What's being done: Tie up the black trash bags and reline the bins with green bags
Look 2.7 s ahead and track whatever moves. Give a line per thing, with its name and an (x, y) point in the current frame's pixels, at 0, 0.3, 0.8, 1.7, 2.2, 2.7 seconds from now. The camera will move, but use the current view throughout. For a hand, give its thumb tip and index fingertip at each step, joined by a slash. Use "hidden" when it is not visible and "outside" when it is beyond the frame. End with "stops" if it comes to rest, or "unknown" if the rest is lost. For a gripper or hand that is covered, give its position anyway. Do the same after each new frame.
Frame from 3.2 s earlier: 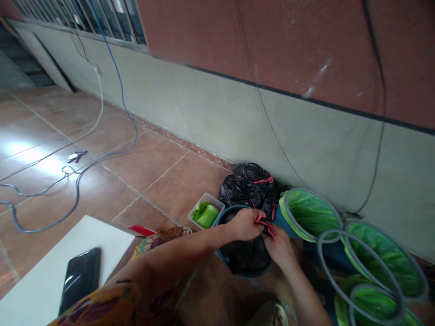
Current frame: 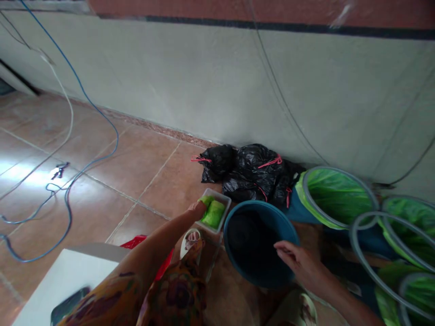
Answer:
green bin liner: (207, 204) (213, 197) (300, 240) (298, 233) (284, 212) (275, 231)
left hand: (208, 212)/(208, 211) (207, 202)/(214, 200) (263, 225)/(269, 210) (248, 170)/(246, 183) (249, 174)/(248, 176) (299, 324)/(317, 307)
right hand: (277, 250)/(271, 249) (279, 250)/(271, 236) (351, 262)/(332, 246) (403, 263)/(389, 259) (410, 253)/(402, 245) (299, 256)/(294, 237)

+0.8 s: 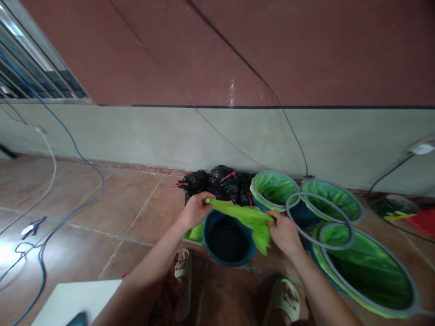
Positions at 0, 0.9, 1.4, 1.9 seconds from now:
green bin liner: (245, 218) (241, 213) (227, 200) (233, 220)
left hand: (212, 208)/(216, 200) (197, 179)/(199, 186) (197, 181)/(199, 183) (245, 265)/(255, 253)
right hand: (269, 221)/(262, 216) (288, 211)/(288, 213) (290, 205)/(294, 204) (244, 227)/(243, 218)

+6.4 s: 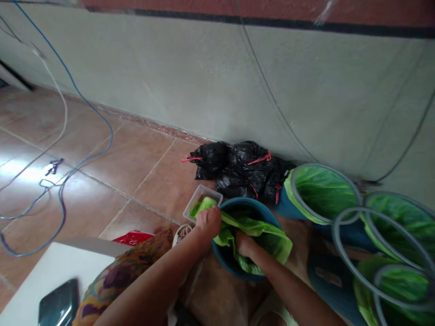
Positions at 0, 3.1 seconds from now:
left hand: (214, 218)/(215, 216) (217, 233)/(223, 214)
right hand: (235, 236)/(230, 236) (282, 262)/(279, 248)

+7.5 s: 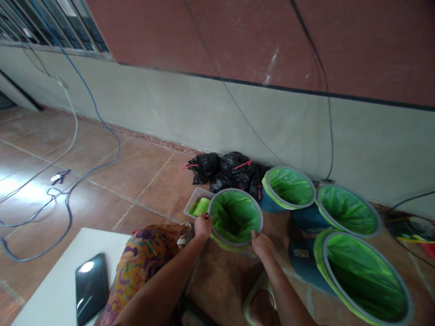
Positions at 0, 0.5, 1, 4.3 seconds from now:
green bin liner: (235, 218) (235, 218) (235, 218) (224, 205)
left hand: (211, 218)/(209, 215) (210, 214)/(208, 211) (209, 217)/(206, 215) (215, 204)/(215, 202)
right hand: (250, 233)/(258, 241) (246, 237)/(246, 246) (253, 215)/(257, 207) (226, 209)/(227, 209)

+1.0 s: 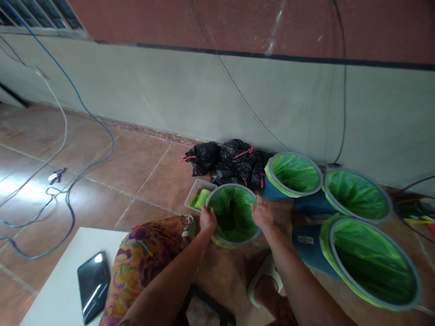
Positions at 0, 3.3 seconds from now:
green bin liner: (232, 216) (225, 199)
left hand: (211, 210)/(207, 207) (216, 195)/(216, 194)
right hand: (256, 205)/(260, 197) (228, 201)/(228, 200)

